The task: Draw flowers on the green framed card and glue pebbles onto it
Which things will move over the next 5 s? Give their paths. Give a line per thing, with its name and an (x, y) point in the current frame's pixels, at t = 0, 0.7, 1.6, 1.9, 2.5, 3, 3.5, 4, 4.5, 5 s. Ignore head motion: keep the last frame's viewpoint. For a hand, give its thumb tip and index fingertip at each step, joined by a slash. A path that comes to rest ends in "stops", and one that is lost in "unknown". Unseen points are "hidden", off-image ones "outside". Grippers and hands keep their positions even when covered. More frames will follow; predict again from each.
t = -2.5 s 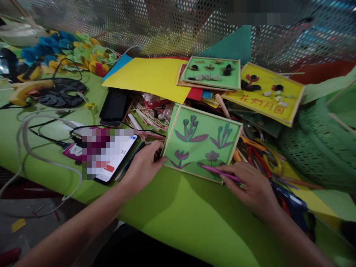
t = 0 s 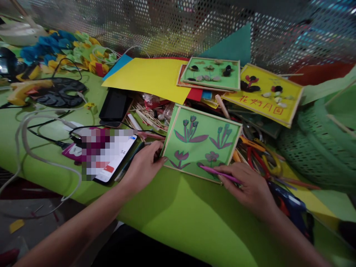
pink marker pen: (221, 174) (221, 174) (220, 175) (224, 175) (226, 175) (221, 174) (231, 175) (228, 175) (242, 156) (250, 159)
right hand: (222, 175)/(214, 170) (223, 175)/(215, 171) (222, 175)/(215, 171) (225, 175)/(217, 171) (226, 175)/(219, 171) (222, 175)/(214, 170) (230, 175)/(223, 171) (227, 177)/(220, 172) (251, 163)/(246, 152) (250, 168)/(249, 159)

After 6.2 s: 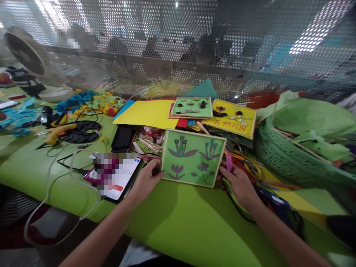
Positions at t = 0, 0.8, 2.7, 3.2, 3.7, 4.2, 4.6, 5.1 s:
green framed card with purple flower drawings: (193, 158) (190, 159) (184, 190) stops
pink marker pen: (229, 162) (229, 162) (235, 164) (228, 163) (220, 161) (226, 174) (221, 181) (221, 180)
left hand: (165, 170)/(164, 170) (164, 167)/(165, 163) (152, 201)/(154, 177) (153, 203)/(156, 181) (163, 208)/(165, 185) (161, 204)/(165, 182) stops
right hand: (218, 167)/(215, 167) (219, 166)/(214, 166) (223, 171)/(224, 171) unknown

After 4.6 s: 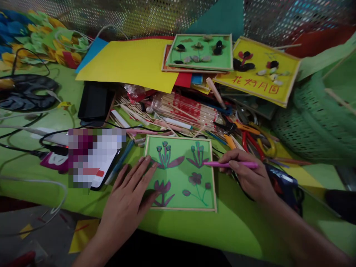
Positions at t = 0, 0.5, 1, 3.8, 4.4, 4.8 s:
pink marker pen: (231, 165) (230, 162) (229, 163) (241, 164) (231, 163) (231, 165)
clear marker cap: hidden hidden hidden hidden (196, 146) (201, 152)
left hand: (155, 188)/(158, 165) (155, 189)/(158, 166) (154, 187)/(158, 166) (184, 141)/(188, 137) (203, 148)/(195, 143) (210, 153)/(200, 148)
right hand: (229, 161)/(222, 162) (227, 159)/(221, 159) (225, 159)/(219, 160) (233, 168)/(229, 160) (231, 166)/(224, 158) (230, 167)/(220, 159)

